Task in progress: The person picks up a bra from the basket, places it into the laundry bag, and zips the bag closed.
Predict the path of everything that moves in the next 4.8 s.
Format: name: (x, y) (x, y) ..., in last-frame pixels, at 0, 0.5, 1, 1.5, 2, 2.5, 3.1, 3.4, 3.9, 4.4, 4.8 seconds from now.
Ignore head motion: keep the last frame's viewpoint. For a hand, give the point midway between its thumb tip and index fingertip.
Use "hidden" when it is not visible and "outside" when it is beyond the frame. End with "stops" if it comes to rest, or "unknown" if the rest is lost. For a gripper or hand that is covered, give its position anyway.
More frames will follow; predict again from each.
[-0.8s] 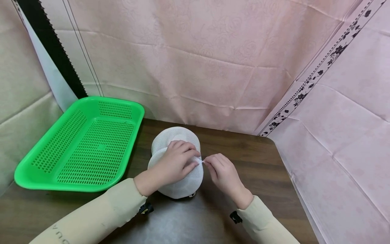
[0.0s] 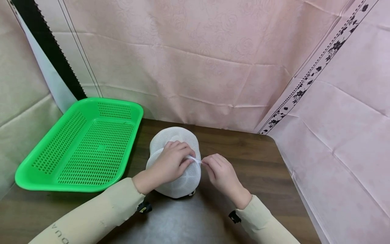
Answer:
white mesh laundry bag: (174, 163) (173, 162) (172, 160) (172, 159) (172, 158) (171, 158) (171, 156) (172, 157) (170, 157) stops
left hand: (193, 160) (191, 157) (186, 151) (184, 148) (182, 147) (180, 145) (176, 141) (176, 141) (190, 152) (192, 159) (191, 158)

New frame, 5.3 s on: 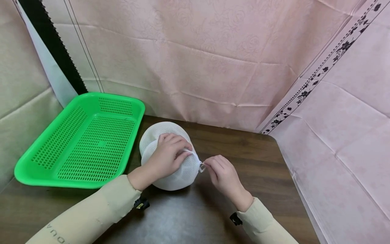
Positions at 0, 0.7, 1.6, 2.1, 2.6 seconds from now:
white mesh laundry bag: (169, 157) (172, 158) (174, 156) (181, 157) (195, 140)
left hand: (189, 153) (186, 146) (161, 142) (165, 143) (176, 129)
right hand: (203, 164) (206, 164) (202, 157) (201, 152) (216, 134)

